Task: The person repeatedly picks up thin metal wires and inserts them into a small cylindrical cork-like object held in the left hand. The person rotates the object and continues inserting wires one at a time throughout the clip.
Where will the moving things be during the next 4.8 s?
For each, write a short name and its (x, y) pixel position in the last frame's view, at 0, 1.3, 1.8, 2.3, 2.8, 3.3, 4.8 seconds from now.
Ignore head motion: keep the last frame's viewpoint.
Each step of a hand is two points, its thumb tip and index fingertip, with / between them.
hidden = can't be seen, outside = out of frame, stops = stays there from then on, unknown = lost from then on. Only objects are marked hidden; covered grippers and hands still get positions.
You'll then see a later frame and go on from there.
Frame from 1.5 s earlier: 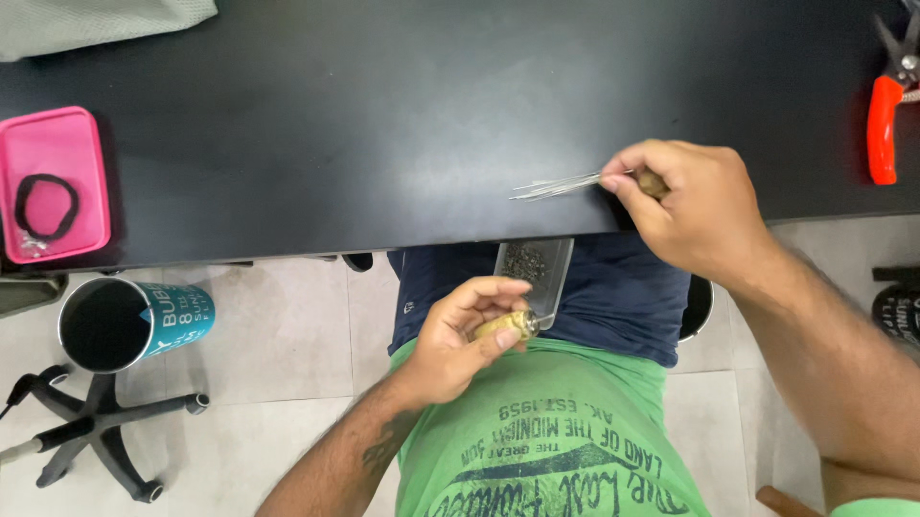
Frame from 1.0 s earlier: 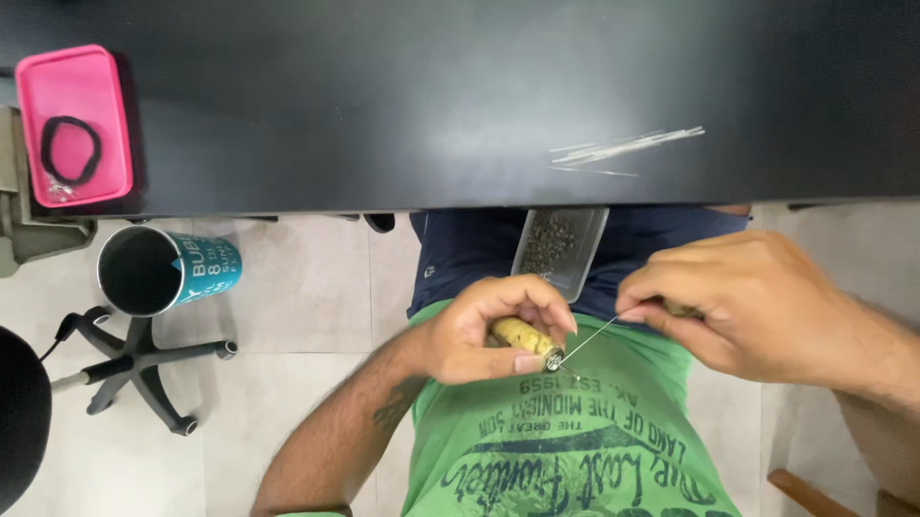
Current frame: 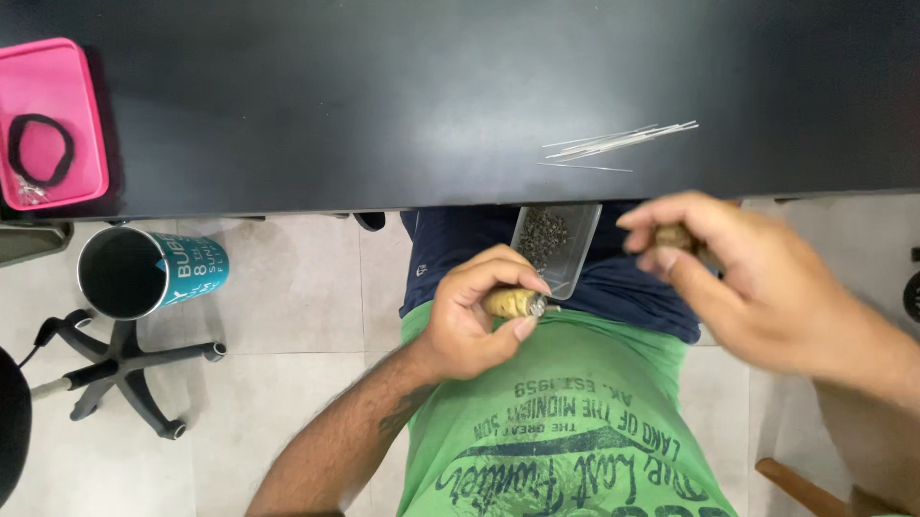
yellow cylindrical tool with metal pin: (515, 303) (556, 305) (543, 299) (531, 294) (538, 288) (542, 295) (521, 347)
yellow cork-like twisting handle: (674, 240) (597, 311) (585, 302) (581, 292) (582, 287) (581, 286) hidden
left hand: (533, 315)/(542, 291) (564, 313)/(576, 308) (545, 300)/(564, 290) (535, 286)/(560, 279) (540, 285)/(570, 273) (544, 285)/(553, 243) (533, 373)/(564, 337)
right hand: (666, 253)/(627, 226) (607, 257)/(626, 343) (594, 268)/(615, 320) (588, 265)/(604, 310) (584, 271)/(595, 301) (580, 284)/(579, 276) (613, 307)/(610, 319)

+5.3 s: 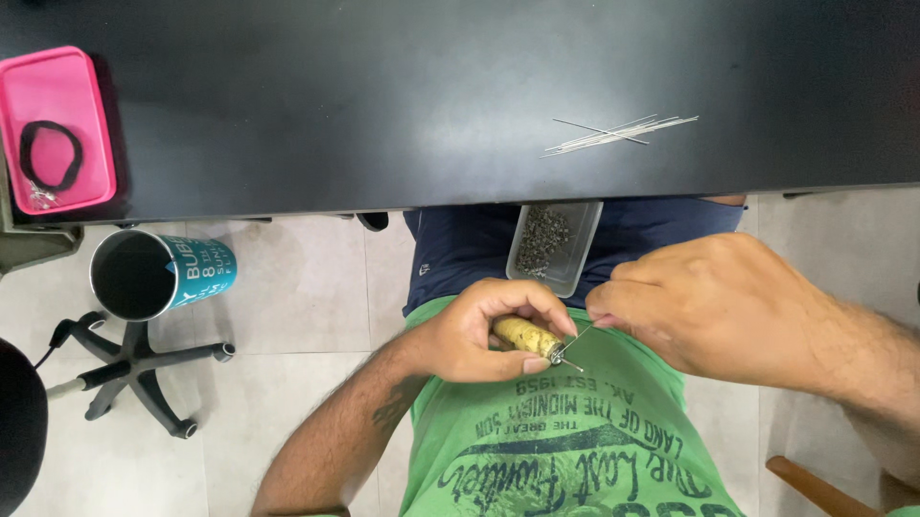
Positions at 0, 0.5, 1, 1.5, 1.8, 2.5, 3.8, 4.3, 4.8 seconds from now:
yellow cylindrical tool with metal pin: (528, 337) (514, 303) (527, 295) (536, 308) (544, 308) hidden (537, 288) (548, 296) (532, 271)
yellow cork-like twisting handle: hidden (670, 236) (609, 291) (588, 320) (600, 307) (575, 288) (588, 293) (636, 247) (667, 135)
thin metal wire: (578, 336) (563, 267) (560, 305) (557, 342) (561, 277) hidden hidden hidden hidden
left hand: (548, 362)/(568, 332) (534, 317)/(542, 285) (546, 309)/(554, 275) (556, 326)/(559, 290) (562, 320)/(574, 310) (530, 284)/(549, 271) (533, 276)/(583, 265) (561, 293)/(560, 276) (544, 278)/(547, 248)
right hand: (624, 313)/(611, 317) (660, 254)/(624, 222) (605, 318)/(624, 271) (582, 346)/(607, 313) (600, 246)/(620, 338) (557, 339)/(563, 270) (580, 258)/(587, 309) (637, 254)/(615, 220) (631, 138)/(632, 133)

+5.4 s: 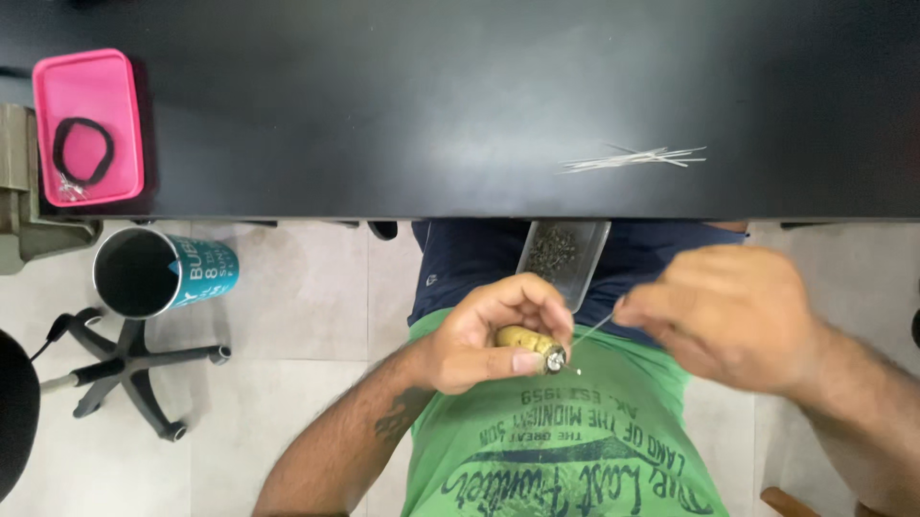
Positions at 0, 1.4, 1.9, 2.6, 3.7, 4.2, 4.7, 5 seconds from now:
yellow cylindrical tool with metal pin: (529, 345) (533, 316) (547, 324) hidden hidden hidden (558, 314) (547, 308)
yellow cork-like twisting handle: hidden (631, 320) (612, 336) (599, 322) (587, 301) (588, 299) (636, 279) (714, 239)
thin metal wire: (591, 332) (571, 289) hidden hidden (568, 319) hidden hidden hidden
left hand: (541, 359)/(560, 327) (552, 330)/(559, 296) (565, 343)/(578, 315) (555, 319)/(583, 304) (551, 291)/(568, 281) (546, 285)/(574, 272) (573, 317)/(570, 287) (549, 290)/(566, 254)
right hand: (631, 311)/(624, 306) (626, 350)/(649, 319) (637, 360)/(632, 355) (599, 328)/(582, 300) (593, 309)/(597, 284) (586, 312)/(595, 287) (635, 291)/(629, 258) (672, 237)/(660, 228)

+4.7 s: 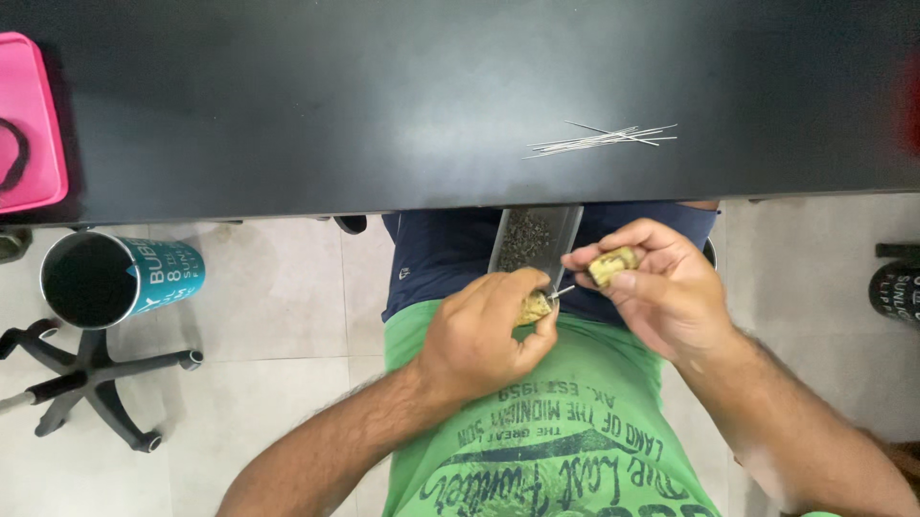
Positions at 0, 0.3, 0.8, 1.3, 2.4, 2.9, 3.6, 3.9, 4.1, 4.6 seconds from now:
yellow cylindrical tool with metal pin: (535, 306) (524, 300) (507, 292) (515, 348) (502, 308) (516, 308) (534, 316) (531, 309) (528, 305) (522, 294)
yellow cork-like twisting handle: (612, 266) (688, 222) (670, 133) (641, 325) (653, 257) (601, 304) (590, 315) (567, 293) (573, 302) (567, 293)
thin metal wire: hidden hidden hidden (567, 346) (547, 286) (550, 285) (555, 282) (543, 332) hidden hidden
left hand: (550, 308)/(546, 277) (526, 280)/(542, 242) (534, 290)/(531, 264) (531, 367)/(552, 333) (522, 321)/(530, 295) (539, 319)/(549, 292) (547, 324)/(569, 310) (519, 288)/(555, 259) (536, 295)/(558, 290) (527, 294)/(553, 280)
right hand: (611, 279)/(604, 244) (647, 222)/(634, 213) (634, 131)/(634, 133) (600, 327)/(595, 325) (643, 277)/(611, 244) (593, 336)/(628, 283) (594, 257)/(612, 346) (573, 308)/(579, 279) (584, 267)/(601, 327) (577, 271)/(586, 305)

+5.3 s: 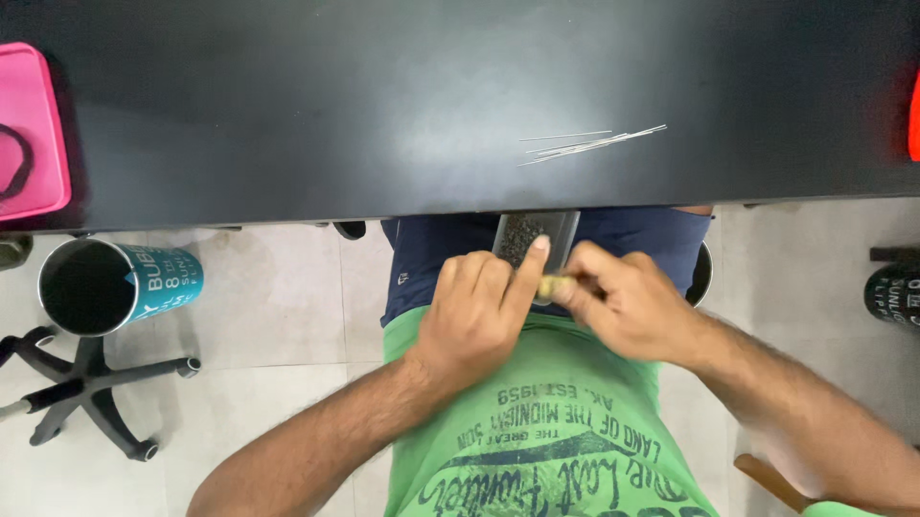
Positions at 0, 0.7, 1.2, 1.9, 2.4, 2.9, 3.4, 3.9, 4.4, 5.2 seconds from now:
yellow cylindrical tool with metal pin: hidden hidden (507, 300) (505, 349) (492, 316) (510, 311) (531, 324) hidden hidden (520, 293)
yellow cork-like twisting handle: (552, 287) (657, 246) (639, 144) (634, 202) (630, 246) (592, 310) (576, 335) (562, 307) (560, 294) (564, 289)
thin metal wire: hidden hidden hidden (557, 340) (541, 282) (551, 326) (561, 368) (551, 342) (541, 316) hidden
left hand: (514, 275)/(542, 247) (526, 282)/(541, 243) (536, 304)/(537, 275) (523, 372)/(545, 334) (510, 329)/(521, 303) (534, 324)/(541, 296) (540, 345)/(553, 309) (529, 299)/(546, 283) (518, 289)/(536, 279) (525, 291)/(552, 278)
right hand: (556, 290)/(564, 290) (657, 272)/(622, 238) (606, 143)/(606, 139) (583, 319)/(589, 315) (624, 265)/(594, 232) (593, 334)/(610, 304) (580, 361)/(593, 336) (551, 341)/(568, 296) (562, 314)/(571, 283) (570, 265)/(589, 312)

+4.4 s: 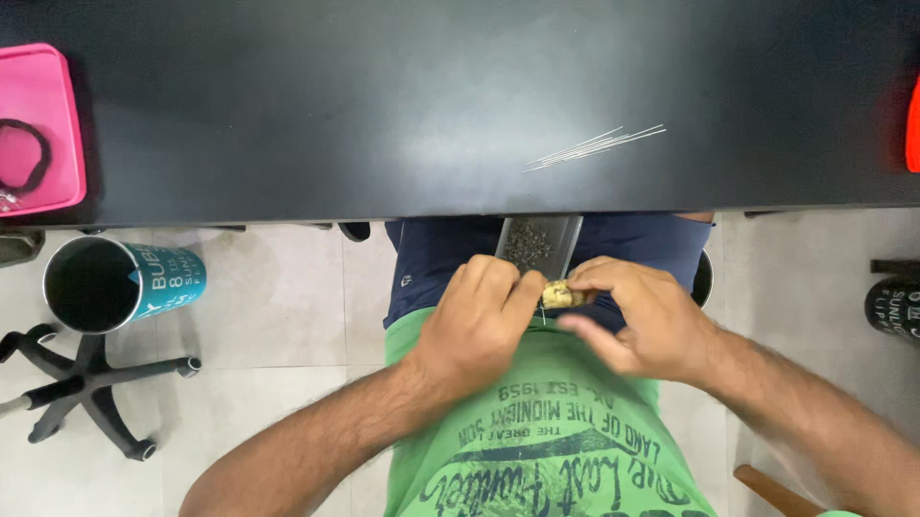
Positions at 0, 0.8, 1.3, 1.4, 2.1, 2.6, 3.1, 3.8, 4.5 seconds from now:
yellow cylindrical tool with metal pin: hidden (523, 292) (543, 299) (531, 302) (518, 287) (505, 320) (509, 352) (515, 307) (547, 324)
yellow cork-like twisting handle: (562, 294) (566, 290) (561, 294) (579, 282) (639, 146) (664, 221) (641, 255) (609, 302) (590, 330)
left hand: (521, 288)/(539, 278) (528, 290)/(555, 278) (525, 288)/(553, 253) (550, 303)/(548, 256) (529, 292)/(537, 264) (519, 329)/(526, 292) (524, 375)/(546, 339) (534, 322)/(541, 287) (559, 339)/(557, 307)
right hand: (563, 314)/(573, 283) (572, 267)/(590, 313) (564, 287)/(570, 295) (572, 293)/(575, 271) (600, 153)/(592, 138) (606, 220)/(606, 215) (598, 312)/(579, 335) (606, 337)/(627, 307) (591, 336)/(620, 336)

